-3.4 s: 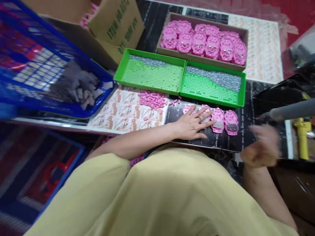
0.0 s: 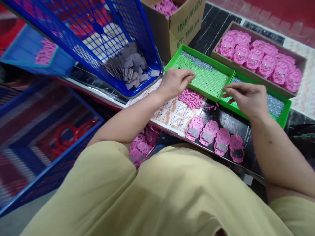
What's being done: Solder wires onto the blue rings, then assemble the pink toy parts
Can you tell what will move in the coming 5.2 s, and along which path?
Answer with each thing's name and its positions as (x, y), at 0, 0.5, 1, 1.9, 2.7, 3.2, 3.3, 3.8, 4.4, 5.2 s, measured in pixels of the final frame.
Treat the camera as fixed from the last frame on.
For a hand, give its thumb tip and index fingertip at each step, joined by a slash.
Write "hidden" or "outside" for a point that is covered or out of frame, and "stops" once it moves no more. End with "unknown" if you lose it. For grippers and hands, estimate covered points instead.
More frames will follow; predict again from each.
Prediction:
left hand: (194, 77)/(195, 78) (195, 135)/(199, 135) (193, 135)/(198, 135) (209, 147)/(213, 138) (200, 121)/(204, 118) (156, 73)/(154, 70) (150, 69)/(149, 67) (140, 64)/(145, 65) (178, 96)/(180, 93) (206, 128)/(205, 127)
right hand: (223, 88)/(222, 87) (194, 112)/(199, 113) (194, 115)/(199, 109) (214, 118)/(216, 116) (218, 110)/(227, 114) (223, 118)/(230, 122) (222, 119)/(227, 122) (225, 122)/(227, 124) (227, 122)/(227, 122) (220, 111)/(217, 109)

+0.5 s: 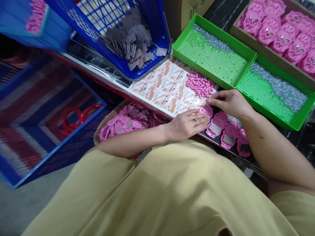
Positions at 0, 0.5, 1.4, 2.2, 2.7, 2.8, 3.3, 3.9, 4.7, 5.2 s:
left hand: (202, 127)/(206, 126) (199, 126)/(204, 127) (216, 140)/(220, 131) (209, 112)/(213, 109) (163, 52)/(160, 49) (156, 47)/(155, 45) (144, 39)/(150, 41) (186, 82)/(188, 79) (215, 120)/(214, 118) (227, 145)/(234, 138)
right hand: (203, 101)/(208, 103) (202, 105)/(207, 99) (225, 109)/(227, 107) (231, 100)/(239, 105) (237, 109)/(241, 115) (235, 110)/(238, 115) (237, 114)/(238, 117) (240, 114)/(238, 114) (232, 102)/(228, 100) (228, 115)/(230, 118)

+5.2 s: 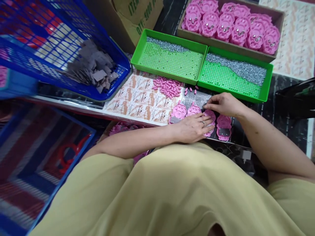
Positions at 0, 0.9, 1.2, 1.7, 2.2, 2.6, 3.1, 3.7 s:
blue mesh basket of grey plates: (66, 47) (66, 47) (66, 47) (66, 47) (66, 47) (66, 47) (66, 47) (35, 5)
left hand: (208, 135)/(214, 126) (187, 113)/(188, 112) (176, 112)/(177, 112) (213, 138)/(220, 131) (218, 135)/(225, 130) (219, 138)/(225, 130) (186, 108)/(197, 91) (69, 82)/(10, 52)
right hand: (201, 107)/(205, 109) (201, 89)/(200, 89) (197, 94)/(196, 97) (222, 100)/(221, 97) (218, 110)/(221, 111) (217, 111)/(220, 113) (225, 105)/(228, 106) (137, 84)/(148, 84)

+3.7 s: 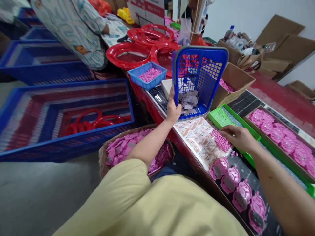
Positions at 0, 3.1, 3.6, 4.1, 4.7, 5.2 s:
blue mesh basket of grey plates: (197, 80) (183, 95) stops
handful of flat pink plastic pieces: hidden (238, 71) (203, 119) (197, 121) stops
left hand: (176, 103)/(176, 86) (179, 113)/(182, 109) (187, 130)/(191, 122) (192, 131)/(194, 122) (208, 153)/(212, 151) (217, 182)/(222, 175)
right hand: (219, 132)/(220, 134) (230, 75)/(234, 72) (200, 125)/(197, 117) (204, 123)/(200, 117) (216, 141)/(216, 140) (231, 166)/(231, 161)

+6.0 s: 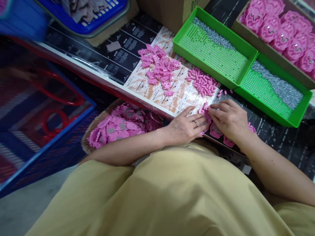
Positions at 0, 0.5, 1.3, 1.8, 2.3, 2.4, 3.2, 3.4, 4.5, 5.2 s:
pink toy shell with grey plate: (216, 130) (216, 130) (216, 130) (219, 119) (216, 117) (217, 116) (217, 123) stops
pink toy shell with grey plate: (229, 140) (229, 140) (229, 140) (229, 140) (229, 140) (229, 140) (229, 140) (229, 140) (229, 140) (233, 130)
left hand: (203, 132)/(207, 126) (201, 131)/(205, 124) (200, 128)/(207, 120) (217, 137)/(223, 127) (217, 137)/(220, 127) (217, 139)/(220, 128) (166, 85)/(165, 82) (174, 86)/(181, 74) (242, 121)/(245, 117) (233, 140)/(230, 140)
right hand: (208, 112)/(207, 111) (206, 112)/(209, 114) (179, 91)/(178, 90) (228, 115)/(226, 113) (221, 117)/(222, 116) (220, 117)/(222, 117) (178, 78)/(178, 77) (199, 85)/(198, 67) (252, 123)/(248, 121) (236, 124)/(233, 124)

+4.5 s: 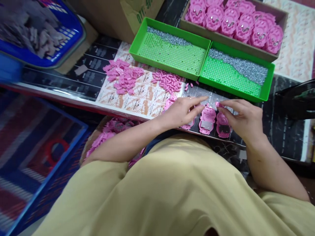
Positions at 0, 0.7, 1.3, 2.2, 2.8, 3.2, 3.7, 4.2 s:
pink toy shell with grey plate: (207, 121) (207, 118) (207, 119) (209, 112) stops
left hand: (205, 107)/(210, 103) (206, 127)/(207, 128) (204, 128)/(207, 129) (243, 119)/(229, 123) (226, 124)/(225, 123) (224, 135)/(225, 126) (223, 134)/(223, 127) (223, 134)/(222, 127)
right hand: (218, 107)/(215, 106) (209, 112)/(209, 113) (209, 112)/(210, 112) (232, 120)/(231, 110) (235, 114)/(232, 112) (224, 115)/(220, 114) (225, 117)/(221, 112) (224, 115)/(220, 113)

